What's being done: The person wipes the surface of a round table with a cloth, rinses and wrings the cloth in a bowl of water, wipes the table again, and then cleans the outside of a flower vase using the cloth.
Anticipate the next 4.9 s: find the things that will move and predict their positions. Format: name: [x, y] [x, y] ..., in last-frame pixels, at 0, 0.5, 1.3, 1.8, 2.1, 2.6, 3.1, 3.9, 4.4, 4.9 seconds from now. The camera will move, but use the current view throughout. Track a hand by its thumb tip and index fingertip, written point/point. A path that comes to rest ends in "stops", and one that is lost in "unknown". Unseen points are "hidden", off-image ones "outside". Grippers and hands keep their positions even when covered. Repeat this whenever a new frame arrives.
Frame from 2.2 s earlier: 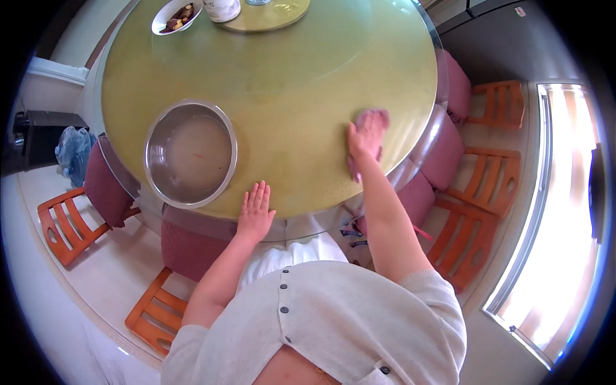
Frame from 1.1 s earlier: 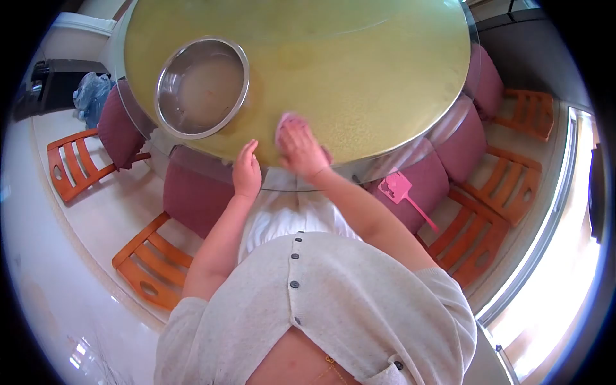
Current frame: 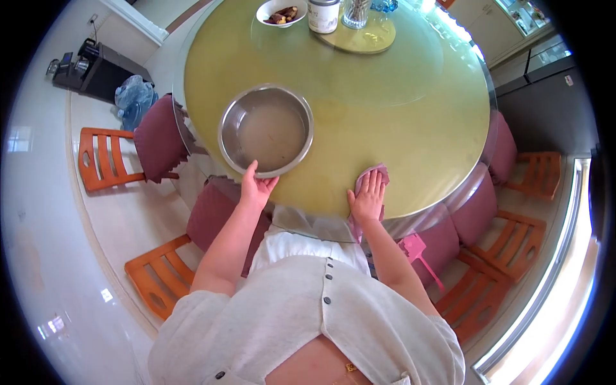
pink cloth: [372, 183] [336, 164] [273, 116] [270, 129] [274, 130] [254, 140] [248, 126] [275, 136] [269, 129] [261, 125]
left hand: [254, 160]/[263, 162] [257, 167]/[260, 165] [239, 127]/[238, 109] [247, 139]/[254, 133] [256, 124]/[264, 125] [264, 128]/[270, 131] [273, 117]/[272, 125] [289, 123]/[290, 141] [276, 116]/[274, 132] [265, 112]/[263, 126]
right hand: [351, 190]/[371, 172] [323, 169]/[335, 154] [283, 100]/[279, 96] [283, 125]/[290, 121] [281, 132]/[288, 131] [269, 133]/[272, 134] [255, 111]/[250, 116] [276, 126]/[284, 122] [284, 126]/[281, 121] [283, 126]/[272, 122]

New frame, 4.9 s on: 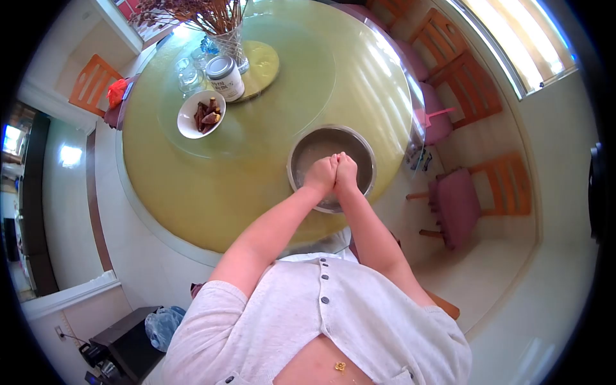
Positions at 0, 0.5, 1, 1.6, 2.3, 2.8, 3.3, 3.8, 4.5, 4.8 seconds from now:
pink cloth: [336, 167] [337, 169] [337, 169] [339, 168] [324, 162] [314, 165] [324, 173] [325, 200] [335, 187] [314, 189]
steel basin with red outside: [331, 168] [331, 168] [331, 168] [331, 168] [331, 168] [331, 168] [331, 168] [331, 168] [328, 170] [301, 177]
left hand: [335, 155]/[336, 166] [336, 158]/[335, 168] [337, 160]/[331, 170] [323, 150]/[319, 152] [327, 158]/[332, 159] [314, 165]/[313, 163] [324, 175]/[321, 170] [309, 192]/[308, 190] [302, 192]/[304, 193] [270, 201]/[274, 198]
right hand: [342, 152]/[336, 158] [342, 152]/[337, 160] [341, 153]/[337, 161] [343, 161]/[340, 158] [338, 164]/[344, 151] [337, 168]/[337, 159] [331, 169]/[330, 167] [334, 186]/[327, 183] [347, 174]/[335, 171] [326, 173]/[313, 171]

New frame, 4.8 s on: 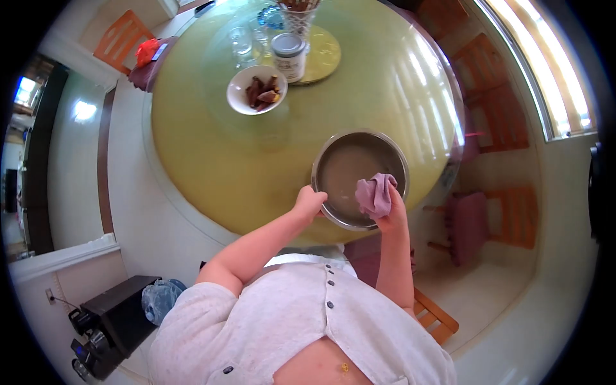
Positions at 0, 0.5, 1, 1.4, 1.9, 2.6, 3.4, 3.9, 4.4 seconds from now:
pink cloth: [375, 194] [284, 199] [209, 167] [208, 157] [179, 164] [285, 220] [354, 176] [370, 205] [383, 232]
steel basin with red outside: [360, 179] [243, 178] [182, 154] [173, 144] stops
left hand: [324, 197]/[328, 194] [217, 202]/[221, 200] [170, 183]/[175, 182] [164, 175]/[167, 174] [165, 180]/[166, 182] [260, 211]/[264, 206] [322, 202]/[322, 174] unknown
right hand: [390, 182]/[378, 177] [297, 184]/[284, 182] [214, 153]/[206, 154] [214, 144]/[205, 145] [183, 160]/[180, 154] [308, 221]/[309, 214] [333, 172]/[357, 158] unknown

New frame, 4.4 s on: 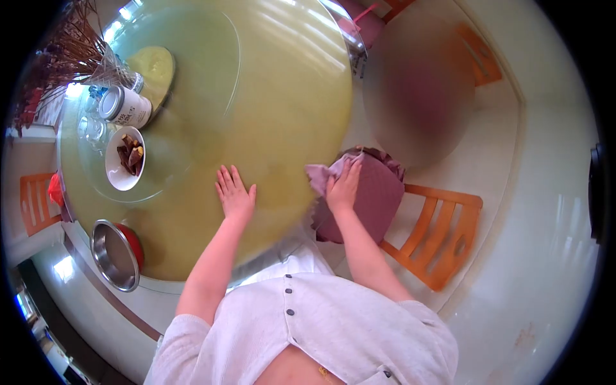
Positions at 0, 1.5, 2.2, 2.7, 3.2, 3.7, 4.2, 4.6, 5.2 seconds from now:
pink cloth: [332, 173] [346, 127] [308, 219] [255, 275] [302, 237] [249, 235] [210, 174] [165, 201] [171, 266]
left hand: [253, 186]/[230, 166] [284, 194]/[278, 170] [243, 238]/[239, 217] [224, 255]/[224, 239] [223, 262]/[222, 246] [247, 263]/[240, 238] [207, 193]/[193, 175] [173, 223]/[157, 212] [191, 281]/[172, 275]
right hand: [328, 175]/[349, 158] [330, 123]/[348, 105] [317, 211]/[330, 207] [259, 261]/[259, 262] [280, 234]/[306, 226] [236, 251]/[235, 228] [197, 193]/[189, 170] [166, 225]/[153, 209] [185, 286]/[167, 276]

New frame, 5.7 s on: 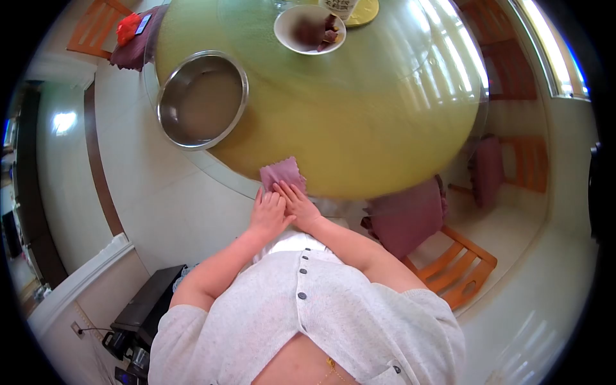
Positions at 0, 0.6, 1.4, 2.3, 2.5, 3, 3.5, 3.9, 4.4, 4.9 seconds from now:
pink cloth: [283, 181] [381, 191] [405, 183] [449, 147] [442, 154] [430, 137] [365, 90] [294, 109] [277, 130] [252, 171]
left hand: [291, 216]/[283, 201] [320, 208]/[327, 202] [386, 208]/[397, 190] [412, 166]/[417, 142] [427, 181]/[435, 157] [424, 162]/[426, 136] [367, 112]/[352, 89] [304, 137]/[282, 118] [292, 132]/[275, 109] [272, 176]/[246, 164]
right hand: [284, 211]/[274, 192] [370, 209]/[366, 194] [386, 187]/[400, 171] [438, 140]/[453, 134] [425, 155]/[439, 146] [415, 141]/[426, 128] [351, 98]/[353, 76] unknown

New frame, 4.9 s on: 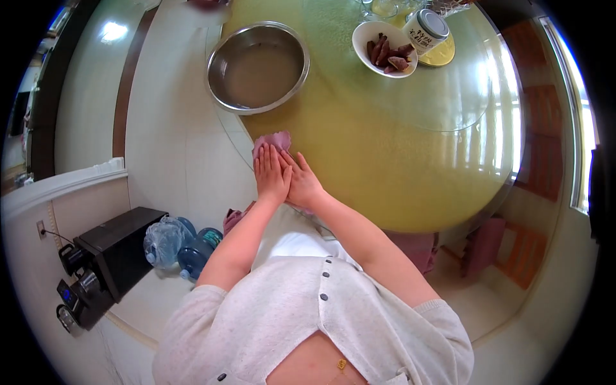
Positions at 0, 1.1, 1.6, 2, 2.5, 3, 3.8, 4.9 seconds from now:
pink cloth: [274, 156] [255, 155] [277, 175] [311, 162] [391, 148] [394, 193] [427, 189] [376, 240]
left hand: [291, 168]/[272, 146] [243, 136]/[244, 143] [288, 171]/[263, 165] [329, 155]/[312, 132] [410, 156]/[413, 133] [398, 201]/[405, 179] [421, 197]/[432, 183] [357, 243]/[373, 239]

